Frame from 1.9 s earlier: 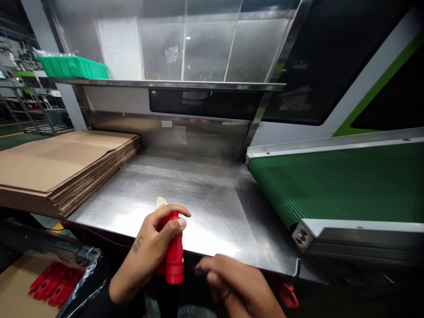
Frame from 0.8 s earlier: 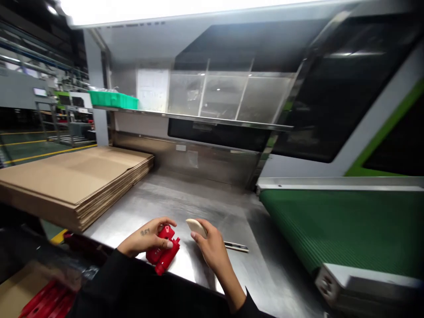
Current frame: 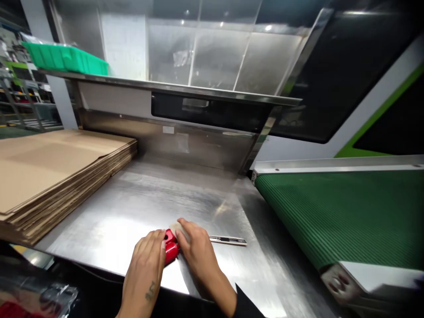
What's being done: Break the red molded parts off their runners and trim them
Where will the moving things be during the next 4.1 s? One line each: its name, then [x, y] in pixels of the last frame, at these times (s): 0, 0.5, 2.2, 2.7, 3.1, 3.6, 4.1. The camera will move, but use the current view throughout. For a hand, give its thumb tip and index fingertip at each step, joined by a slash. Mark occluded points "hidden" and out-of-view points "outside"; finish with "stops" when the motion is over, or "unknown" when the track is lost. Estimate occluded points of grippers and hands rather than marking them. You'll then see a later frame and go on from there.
red molded plastic part: [170, 247] [168, 245] outside outside outside [138, 317] outside
beige half-round scraper: [178, 229] [173, 227] [202, 230] stops
left hand: [161, 249]/[164, 231] [161, 246]/[163, 230] outside unknown

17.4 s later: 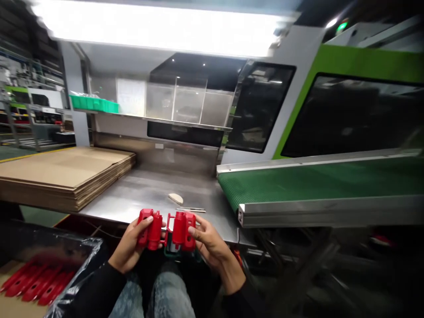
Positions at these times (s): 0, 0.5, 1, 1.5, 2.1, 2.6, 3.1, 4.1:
red molded plastic part: [150, 230] [158, 203] [149, 209] [145, 208] [145, 212] [141, 224] [130, 209] [136, 213]
red molded plastic part: [184, 231] [182, 208] [178, 215] [173, 220] [176, 226] [175, 220] [167, 227] [168, 210]
thin red plastic runner: [168, 232] [171, 203] [162, 210] [163, 211] [160, 218] [156, 222] [145, 218] [151, 210]
left hand: [154, 216]/[158, 216] [162, 194]/[163, 196] [153, 200]/[155, 202] [152, 202]/[155, 199] [152, 205]/[153, 203] [149, 212]/[151, 217] [137, 206]/[136, 202] [144, 202]/[143, 204]
right hand: [190, 229]/[187, 211] [185, 201]/[181, 196] [178, 206]/[176, 201] [174, 211]/[171, 206] [174, 214]/[172, 209] [178, 221]/[173, 212] [167, 210]/[162, 211] [149, 216]/[147, 219]

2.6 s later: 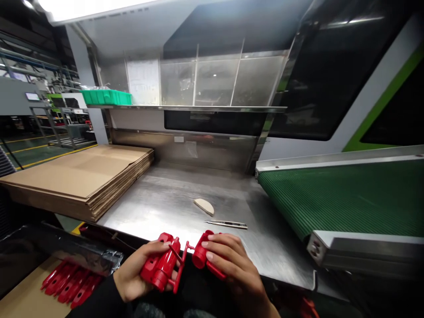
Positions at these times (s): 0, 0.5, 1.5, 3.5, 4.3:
red molded plastic part: [161, 262] [144, 241] [153, 250] [196, 291] [163, 269]
red molded plastic part: [208, 254] [197, 265] [195, 226] stops
thin red plastic runner: [182, 265] [165, 257] [174, 247] hidden hidden
slim metal utility knife: [227, 223] [227, 223] [227, 223] [227, 223] [238, 226]
left hand: [171, 244]/[174, 249] [153, 240]/[153, 226] [163, 233]/[162, 232] [194, 275]/[188, 255] [160, 246]/[167, 239]
right hand: [218, 268]/[209, 256] [198, 249]/[190, 244] [172, 264]/[169, 264] unknown

